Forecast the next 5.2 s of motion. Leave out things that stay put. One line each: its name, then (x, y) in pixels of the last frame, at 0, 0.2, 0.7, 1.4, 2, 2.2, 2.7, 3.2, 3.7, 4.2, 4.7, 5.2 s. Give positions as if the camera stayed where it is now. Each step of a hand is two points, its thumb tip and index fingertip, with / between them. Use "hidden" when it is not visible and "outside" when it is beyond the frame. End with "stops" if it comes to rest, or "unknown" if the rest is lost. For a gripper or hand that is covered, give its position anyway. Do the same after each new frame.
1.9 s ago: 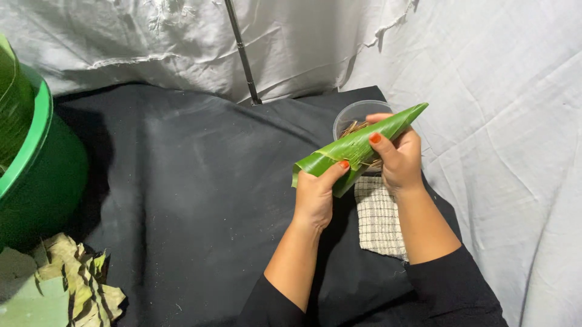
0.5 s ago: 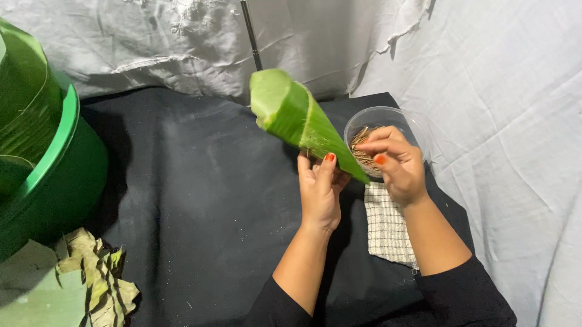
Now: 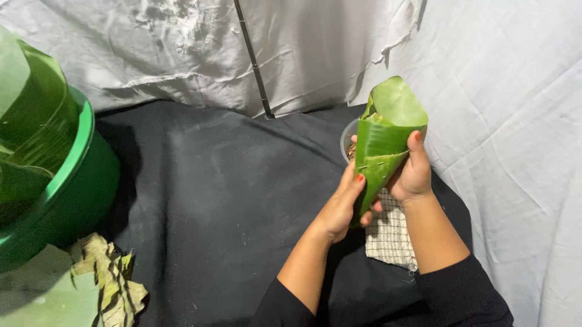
rolled banana leaf cone: (384, 145) (383, 147) (307, 161) (40, 176) outside outside outside (16, 159) stops
green plastic basin of leaf cones: (50, 173) (50, 173) (50, 173) (50, 173) (50, 173) (50, 173) (50, 173) (8, 159) (6, 156) (9, 148) outside outside
flat rectangular banana leaf sheet: (44, 292) (44, 292) (44, 292) (44, 292) (44, 292) (44, 292) (44, 292) (44, 292) (44, 292) (44, 292) (44, 292) (154, 227)
left hand: (359, 172)/(360, 152) (352, 184)/(359, 169) (252, 202)/(256, 187) (17, 198)/(24, 190) outside outside (4, 181)/(31, 166) outside outside (43, 197)/(46, 209) outside outside
right hand: (421, 130)/(387, 112) (420, 129)/(382, 116) (348, 146)/(324, 127) (57, 154)/(18, 141) outside outside (10, 184)/outside (105, 133)/(144, 127) (145, 119)/(134, 111) (149, 114)/(143, 104) (144, 136)/(130, 135) (69, 277)/(52, 274)

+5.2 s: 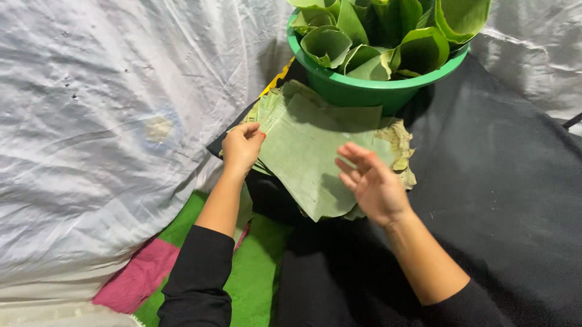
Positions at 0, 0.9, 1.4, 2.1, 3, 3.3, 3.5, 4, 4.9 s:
flat rectangular banana leaf sheet: (318, 156) (325, 161) (342, 153) (471, 186) (521, 225) (514, 221) (503, 217) stops
white checked cloth: outside outside outside outside outside outside outside outside (559, 252)
left hand: (265, 137)/(259, 127) (272, 162)/(264, 153) (281, 154)/(277, 157) (388, 185)/(392, 182) (440, 212)/(436, 189) (440, 213)/(440, 200) (436, 212)/(438, 198) (438, 219)/(439, 193) (438, 222)/(438, 189)
right hand: (371, 150)/(349, 141) (348, 217)/(337, 215) (382, 198)/(378, 181) (514, 260)/(530, 238) (576, 292)/outside outside outside outside (536, 254)/(545, 235)

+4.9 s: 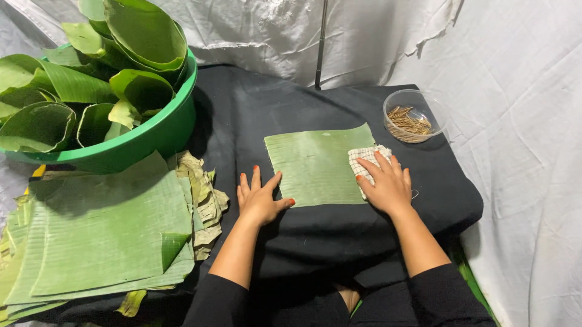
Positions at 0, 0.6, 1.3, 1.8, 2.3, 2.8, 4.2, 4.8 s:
white checked cloth: (371, 167) (314, 174) (347, 166) (332, 159) (340, 153) (347, 143) (335, 153) (363, 161)
right hand: (361, 179)/(358, 162) (298, 190)/(295, 172) (328, 174)/(329, 158) (316, 169)/(313, 152) (321, 161)/(322, 146) (329, 149)/(331, 134) (313, 159)/(319, 143) (346, 169)/(347, 152)

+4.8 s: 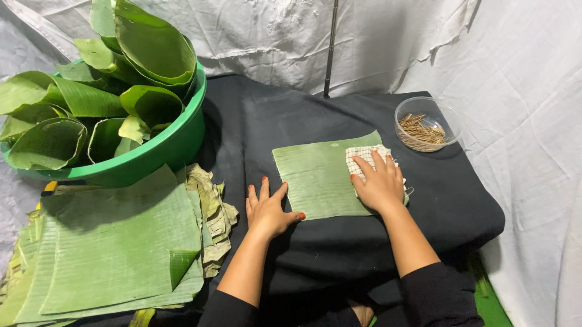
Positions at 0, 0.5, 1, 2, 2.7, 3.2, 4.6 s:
white checked cloth: (373, 168) (328, 182) (384, 183) (383, 185) (343, 184) (358, 182) (363, 189)
right hand: (355, 177)/(356, 160) (311, 200)/(309, 179) (366, 195)/(366, 175) (364, 195)/(366, 177) (326, 199)/(326, 179) (335, 191)/(340, 172) (392, 197)/(387, 181)

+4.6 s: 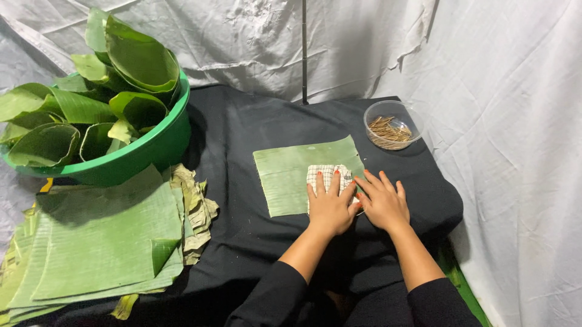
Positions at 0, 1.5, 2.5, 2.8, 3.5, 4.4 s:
white checked cloth: (331, 186) (278, 169) (303, 164) (273, 160) (297, 173) (305, 185)
left hand: (358, 204)/(352, 186) (306, 177)/(298, 162) (326, 176)/(324, 162) (297, 166)/(294, 154) (322, 183)/(318, 168) (331, 197)/(329, 181)

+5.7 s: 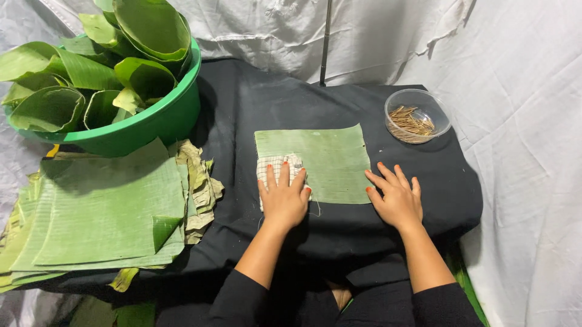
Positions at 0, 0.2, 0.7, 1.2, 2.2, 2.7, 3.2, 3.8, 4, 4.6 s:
flat rectangular banana leaf sheet: (314, 165) (314, 165) (314, 165) (314, 165) (314, 165) (314, 165) (314, 165) (314, 165) (327, 168) (332, 163)
white checked cloth: (281, 179) (282, 179) (305, 166) (305, 160) (324, 147) (265, 146) (322, 171) (263, 174) (261, 174) (251, 169)
left hand: (308, 189)/(303, 173) (310, 187)/(304, 172) (331, 177)/(328, 163) (329, 171)/(327, 157) (345, 162)/(346, 149) (289, 150)/(284, 137) (350, 190)/(346, 172) (287, 184)/(283, 166) (285, 182)/(280, 165) (290, 194)/(287, 183)
right hand: (370, 189)/(367, 173) (370, 189)/(367, 174) (369, 190)/(367, 174) (369, 191)/(366, 174) (370, 193)/(368, 177) (370, 194)/(367, 177) (371, 191)/(368, 176) (376, 190)/(372, 179) (387, 191)/(382, 179) (391, 187)/(387, 172)

